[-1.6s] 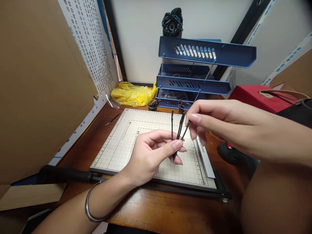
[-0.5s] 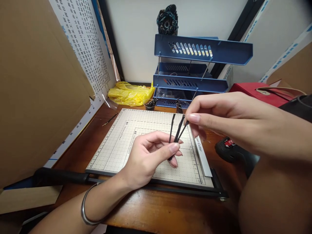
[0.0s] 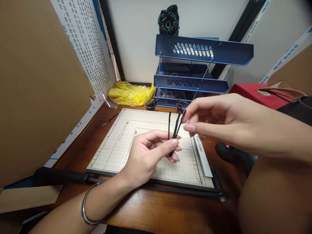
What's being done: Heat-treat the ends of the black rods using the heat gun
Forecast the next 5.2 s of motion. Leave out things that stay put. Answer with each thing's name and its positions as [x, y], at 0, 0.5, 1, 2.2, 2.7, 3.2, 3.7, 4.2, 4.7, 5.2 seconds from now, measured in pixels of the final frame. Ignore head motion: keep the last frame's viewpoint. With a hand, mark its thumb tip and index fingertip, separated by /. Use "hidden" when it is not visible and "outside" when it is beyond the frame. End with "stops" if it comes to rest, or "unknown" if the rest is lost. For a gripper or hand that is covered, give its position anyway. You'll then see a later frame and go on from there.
small bunch of black rods: [175, 133] [176, 133] [177, 134] [177, 136] [177, 135] [169, 128] [175, 130] [176, 130] [169, 127] [167, 126]
single black rod: hidden hidden hidden hidden hidden [201, 89] [184, 134] [185, 134] [195, 94] [179, 105]
left hand: [181, 141]/[179, 140] [182, 142]/[182, 141] [181, 142]/[183, 142] [184, 140]/[190, 145] [182, 139]/[188, 140] [176, 131]/[179, 134] [179, 136]/[184, 135] [179, 138]/[186, 136] [174, 131]/[179, 133] [173, 129]/[179, 132]
right hand: [185, 129]/[184, 129] [185, 124]/[182, 125] [184, 128]/[183, 129] [177, 124]/[177, 127] [181, 125]/[179, 130] [211, 81]/[210, 86] [186, 124]/[178, 127] [189, 126]/[178, 128] [197, 88]/[196, 89] [179, 106]/[179, 104]

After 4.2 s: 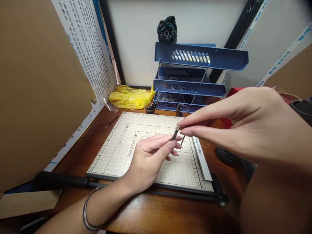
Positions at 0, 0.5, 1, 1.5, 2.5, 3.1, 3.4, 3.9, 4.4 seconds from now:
small bunch of black rods: [175, 134] [168, 131] [167, 130] [161, 136] [183, 108] hidden hidden hidden hidden
clear plastic cup of black rods: [151, 107] [151, 107] [151, 107] [151, 107] [151, 107] [151, 107] [151, 107] [151, 107] [152, 114]
single black rod: [183, 138] [193, 99] [178, 109] hidden hidden hidden hidden hidden hidden
left hand: [178, 142]/[185, 139] [173, 135]/[178, 137] [172, 133]/[178, 136] [166, 135]/[172, 142] [174, 138]/[182, 159] [177, 142]/[184, 163] [176, 140]/[183, 162] [175, 138]/[183, 157] [163, 130]/[142, 104]
right hand: [187, 130]/[176, 132] [195, 92]/[194, 93] [178, 110]/[178, 107] [176, 140]/[146, 137] [187, 101]/[188, 100] [173, 98]/[171, 100] [154, 115]/[162, 100] [146, 111]/[154, 94] [151, 120]/[155, 95]

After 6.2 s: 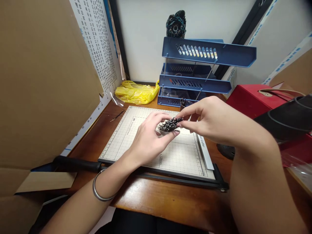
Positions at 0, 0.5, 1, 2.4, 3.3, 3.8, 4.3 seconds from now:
clear plastic cup of black rods: [167, 126] [166, 124] [167, 124] [169, 126] [172, 127] [167, 125] [159, 120]
small bunch of black rods: hidden hidden hidden hidden [173, 118] [175, 112] hidden
left hand: [178, 131]/[174, 120] [169, 128]/[167, 98] [172, 130]/[164, 95] [167, 131]/[167, 98] [169, 133]/[173, 105] [170, 130]/[166, 102] [161, 125]/[156, 100]
right hand: [181, 122]/[173, 125] [173, 120]/[182, 125] [174, 130]/[182, 134] [178, 115]/[173, 120] [184, 115]/[183, 121] [189, 108]/[189, 116] unknown

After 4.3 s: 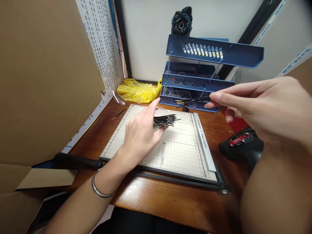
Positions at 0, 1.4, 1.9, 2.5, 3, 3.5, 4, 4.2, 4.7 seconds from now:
single black rod: hidden hidden hidden hidden [179, 129] [179, 130] [191, 104] [184, 105] hidden
left hand: [163, 125]/[159, 100] [165, 127]/[161, 99] [165, 127]/[161, 99] [166, 127]/[161, 99] [166, 127]/[162, 99] [166, 127]/[163, 100] [166, 127]/[162, 102] [164, 127]/[164, 102] [164, 126]/[169, 102]

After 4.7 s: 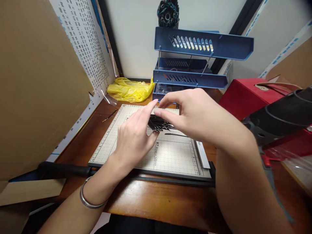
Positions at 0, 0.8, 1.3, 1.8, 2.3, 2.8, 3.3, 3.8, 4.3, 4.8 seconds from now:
clear plastic cup of black rods: [157, 122] [157, 121] [158, 120] [157, 119] [151, 116] [153, 118] [151, 93] [153, 93] [155, 94] [153, 98]
single black rod: hidden hidden [163, 113] [160, 109] [189, 100] [176, 124] hidden hidden hidden hidden
left hand: [155, 126]/[158, 101] [153, 125]/[156, 102] [153, 124]/[158, 98] [156, 124]/[155, 97] [153, 121]/[148, 95] [155, 122]/[153, 98] [156, 100]/[150, 82] [158, 98]/[149, 91] [163, 98]/[148, 93] [172, 116]/[170, 109]
right hand: [162, 108]/[163, 112] [174, 112]/[174, 119] [174, 114]/[172, 120] [175, 108]/[172, 114] [200, 100]/[200, 107] [187, 124]/[187, 127] [192, 118]/[194, 124] [194, 112]/[197, 121] [191, 113]/[188, 117] [188, 119]/[182, 123]

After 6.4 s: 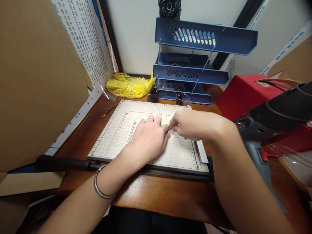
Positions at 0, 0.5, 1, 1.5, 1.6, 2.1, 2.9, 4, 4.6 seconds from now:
small bunch of black rods: [170, 129] [175, 132] [178, 132] [177, 133] [178, 132] [181, 134] [180, 132] stops
left hand: [169, 133]/[165, 131] [167, 131]/[170, 131] [183, 152]/[173, 130] [183, 152]/[172, 133] [184, 153]/[172, 134] [188, 155]/[175, 134] [187, 150]/[173, 131] [184, 145]/[170, 135] [185, 145]/[172, 133]
right hand: [177, 131]/[176, 136] [188, 122]/[184, 124] [189, 122]/[194, 112] [184, 128]/[190, 114] [184, 128]/[190, 115] [185, 127]/[188, 117] [186, 127]/[191, 115] [186, 128]/[189, 114] [187, 129]/[191, 115]

